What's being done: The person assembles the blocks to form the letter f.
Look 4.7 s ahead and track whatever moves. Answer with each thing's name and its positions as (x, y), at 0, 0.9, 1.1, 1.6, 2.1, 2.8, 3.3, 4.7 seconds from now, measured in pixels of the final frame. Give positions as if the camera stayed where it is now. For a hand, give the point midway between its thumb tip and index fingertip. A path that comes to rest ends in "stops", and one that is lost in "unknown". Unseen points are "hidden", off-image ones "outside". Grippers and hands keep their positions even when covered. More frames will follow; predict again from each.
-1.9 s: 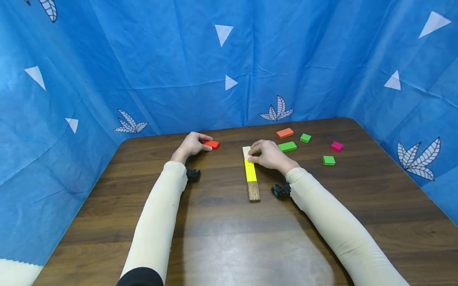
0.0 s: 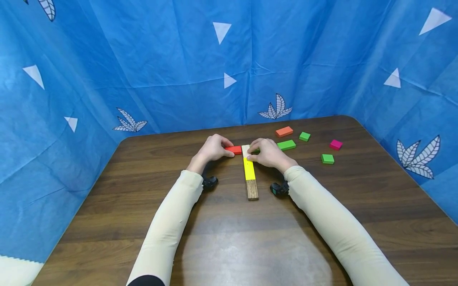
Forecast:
left hand: (233, 151) (234, 151) (234, 151) (234, 149) (243, 151) (248, 156) stops

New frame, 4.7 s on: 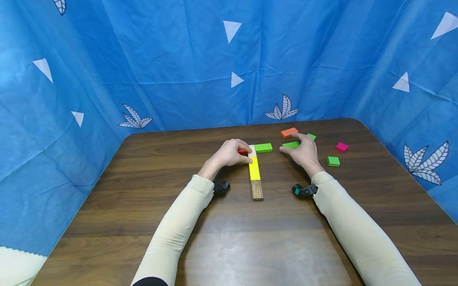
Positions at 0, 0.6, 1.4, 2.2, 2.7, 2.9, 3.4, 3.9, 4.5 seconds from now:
long green block: (291, 145) (291, 146) (288, 144) (280, 140) (267, 136) (260, 135) (254, 137) stops
right hand: (288, 140) (290, 143) (289, 142) (280, 138) (268, 134) (262, 134) (254, 136) (252, 141) (251, 140)

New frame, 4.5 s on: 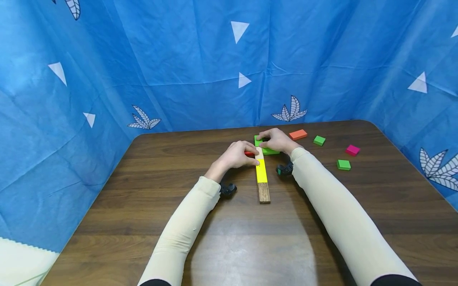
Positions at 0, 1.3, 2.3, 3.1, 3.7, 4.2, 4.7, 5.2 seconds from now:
right hand: (258, 141) (256, 140) (270, 134) (291, 125) (295, 130) stops

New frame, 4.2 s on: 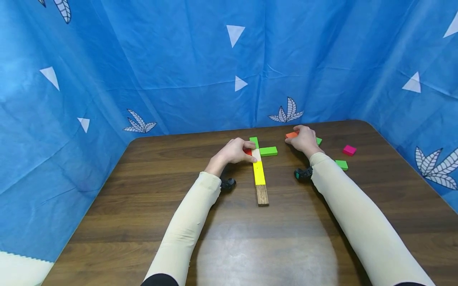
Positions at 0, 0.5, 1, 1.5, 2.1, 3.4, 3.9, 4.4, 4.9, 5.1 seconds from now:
orange rectangular block: (293, 135) (292, 135) (291, 133) (283, 131) (270, 130) (260, 133) stops
right hand: (292, 134) (293, 134) (292, 131) (282, 129) (268, 129) (259, 132) (259, 131) stops

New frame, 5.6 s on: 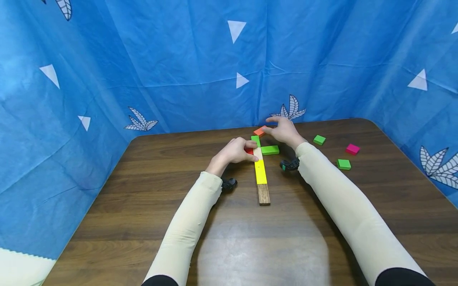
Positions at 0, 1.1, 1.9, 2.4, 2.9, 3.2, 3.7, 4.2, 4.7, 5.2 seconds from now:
small green square block: (343, 164) (343, 164) (343, 164) (343, 164) (343, 164) (343, 164) (344, 163) (332, 160) (326, 154) (317, 152)
right hand: (265, 124) (285, 133) (307, 144) (325, 153) (340, 163) (344, 164) (342, 164) (330, 160) (322, 154) (315, 152)

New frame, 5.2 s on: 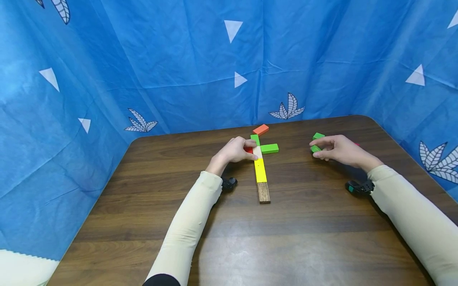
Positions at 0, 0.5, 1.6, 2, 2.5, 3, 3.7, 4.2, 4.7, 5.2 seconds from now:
small green square block: (316, 149) (307, 146) (294, 138) (287, 135) (282, 133) (278, 130) (276, 129) stops
right hand: (314, 150) (304, 147) (291, 139) (285, 136) (281, 132) (277, 129) (274, 129) stops

